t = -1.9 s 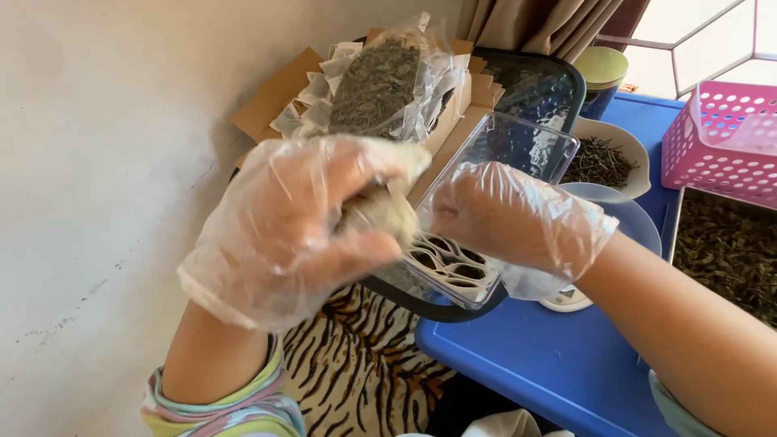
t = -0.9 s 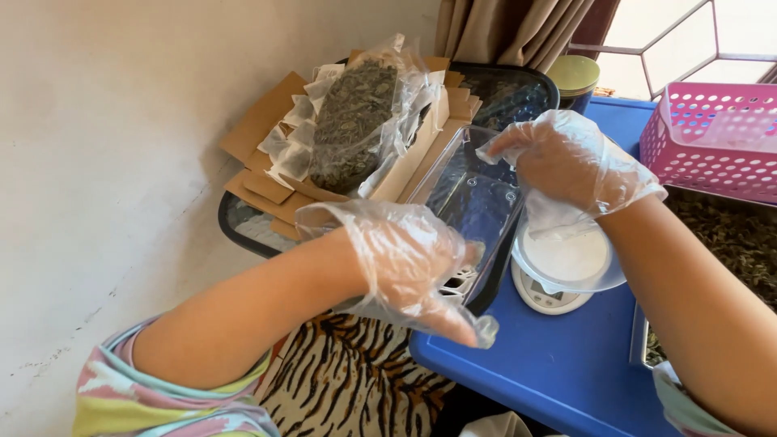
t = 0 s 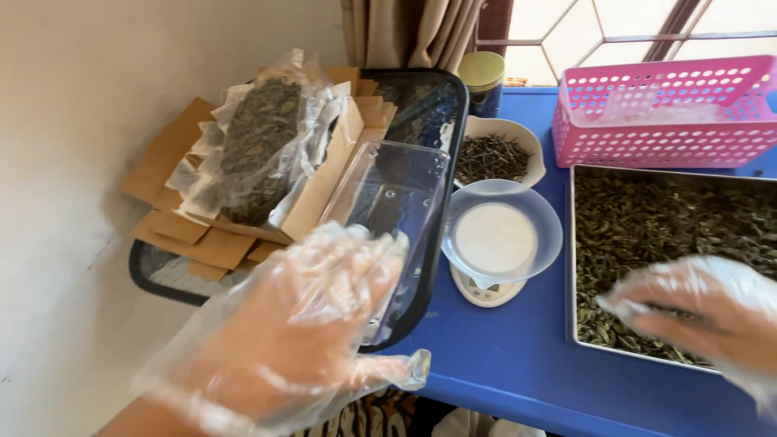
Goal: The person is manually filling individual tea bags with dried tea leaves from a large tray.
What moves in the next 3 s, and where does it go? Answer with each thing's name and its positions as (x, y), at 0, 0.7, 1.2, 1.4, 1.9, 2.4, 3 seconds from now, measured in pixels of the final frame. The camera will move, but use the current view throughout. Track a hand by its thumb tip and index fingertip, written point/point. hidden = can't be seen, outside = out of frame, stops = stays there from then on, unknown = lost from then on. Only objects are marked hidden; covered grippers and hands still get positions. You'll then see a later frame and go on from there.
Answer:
left hand: (415, 371)/(397, 249) (646, 368)/(643, 363) (666, 358)/(629, 358) (660, 357)/(626, 359) (645, 357)/(614, 359) (645, 356)/(612, 356) (639, 354)/(612, 353)
right hand: (633, 314)/(605, 298) (654, 362)/(652, 362) (670, 154)/(664, 111) (668, 117)/(666, 114) (691, 95)/(702, 95) (639, 261)/(654, 217) (697, 319)/(688, 239)

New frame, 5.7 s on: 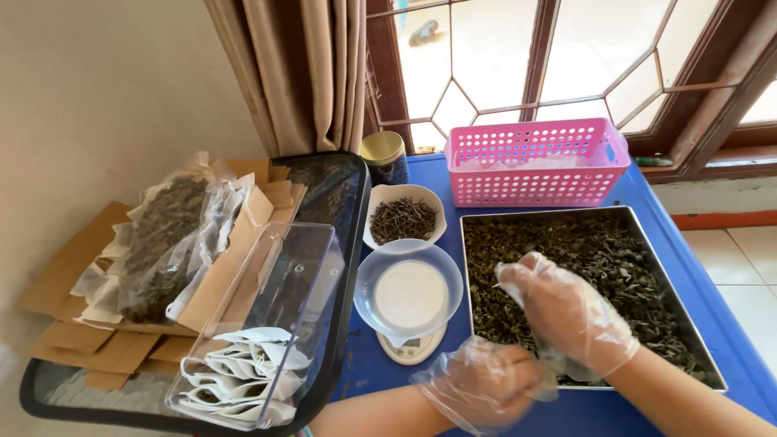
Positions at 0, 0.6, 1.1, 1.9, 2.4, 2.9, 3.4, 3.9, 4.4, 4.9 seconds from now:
empty white drawstring tea bag: hidden (511, 325) (521, 331) (525, 334) (527, 334) (524, 315) (530, 268) (515, 265) (521, 257) (514, 258)
left hand: (534, 382)/(543, 369) (511, 339)/(505, 316) (510, 340)/(511, 330) (511, 345)/(518, 331) (510, 345)/(520, 332) (515, 326)/(519, 321) (535, 278)/(528, 278) (534, 298)/(531, 274) (531, 292)/(525, 278) (517, 272)/(514, 270)
right hand: (510, 271)/(505, 285) (499, 315)/(500, 291) (508, 316)/(508, 301) (508, 318)/(516, 310) (510, 318)/(516, 308) (516, 295)/(519, 278) (545, 244)/(555, 263) (519, 276)/(523, 277) (549, 261)/(545, 256) (532, 272)/(528, 273)

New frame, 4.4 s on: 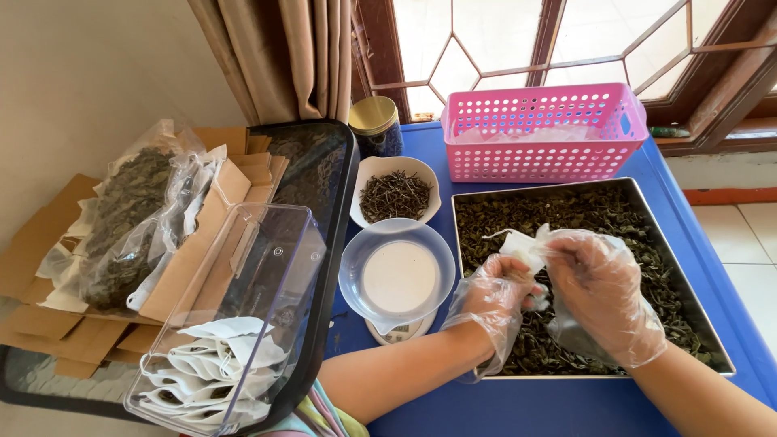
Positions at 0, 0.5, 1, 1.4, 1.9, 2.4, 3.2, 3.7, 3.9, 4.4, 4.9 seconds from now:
left hand: (531, 283)/(525, 269) (516, 263)/(514, 260) (521, 267)/(514, 265) (518, 267)/(515, 268) (521, 265)/(513, 267) stops
right hand: (553, 255)/(549, 250) (533, 269)/(529, 270) (526, 274)/(522, 271) (523, 276)/(527, 274) (525, 271)/(523, 277) (529, 275)/(526, 273) (530, 274)/(524, 285) (529, 275)/(522, 287) (526, 274)/(520, 283) (532, 275)/(526, 277) (532, 276)/(525, 278)

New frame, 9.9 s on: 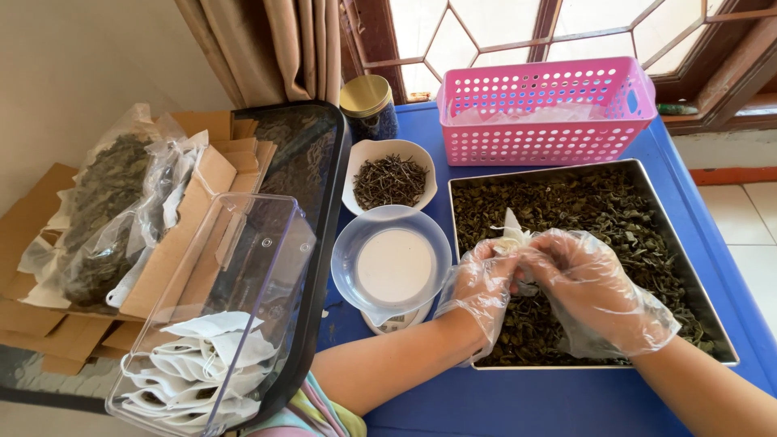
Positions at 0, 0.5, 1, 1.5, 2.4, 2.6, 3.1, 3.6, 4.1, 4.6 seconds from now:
empty white drawstring tea bag: (514, 235) (525, 236) (535, 238) (533, 242) (529, 238) (529, 241) stops
left hand: (517, 255)/(519, 251) (539, 253)/(540, 257) (537, 252)/(536, 252) (543, 256)/(533, 249) (528, 257)/(528, 257) (530, 256)/(527, 254) (538, 258)/(530, 261) (532, 258)/(527, 259) (533, 266)/(526, 255) (530, 265)/(524, 259)
right hand: (519, 262)/(514, 268) (540, 245)/(542, 258) (546, 238)/(550, 258) (542, 246)/(535, 254) (541, 260)/(545, 248) (541, 261)/(540, 251) (545, 262)/(554, 283) (553, 265)/(568, 290) (536, 264)/(541, 265) (541, 264)/(541, 268)

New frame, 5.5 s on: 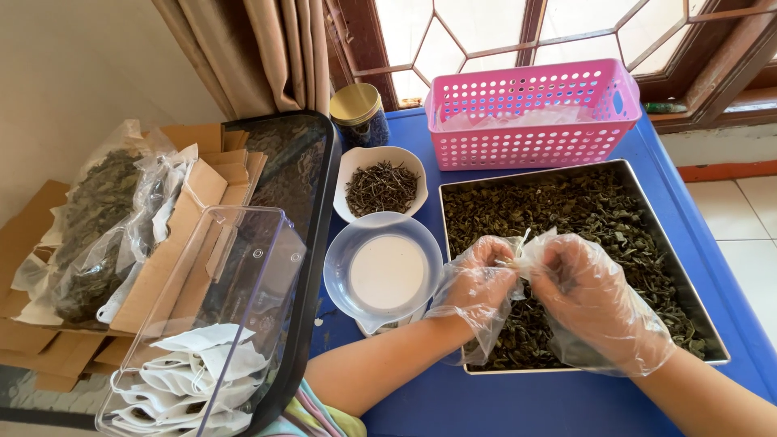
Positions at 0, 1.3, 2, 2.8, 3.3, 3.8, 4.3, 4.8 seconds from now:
empty white drawstring tea bag: (520, 256) (524, 255) (522, 256) (527, 259) (532, 262) (533, 263) stops
left hand: (511, 273)/(514, 265) (530, 268)/(518, 286) (535, 276)/(531, 278) (536, 280)/(530, 281) (539, 287)/(533, 286) (538, 288)/(533, 289) (541, 290)/(532, 287) (536, 293)/(529, 296)
right hand: (535, 270)/(540, 272) (531, 278)/(527, 263) (543, 277)/(540, 281) (554, 285)/(552, 289) (554, 286)/(554, 293) (554, 287)/(557, 295) (561, 291)/(550, 294) (559, 297)/(554, 299)

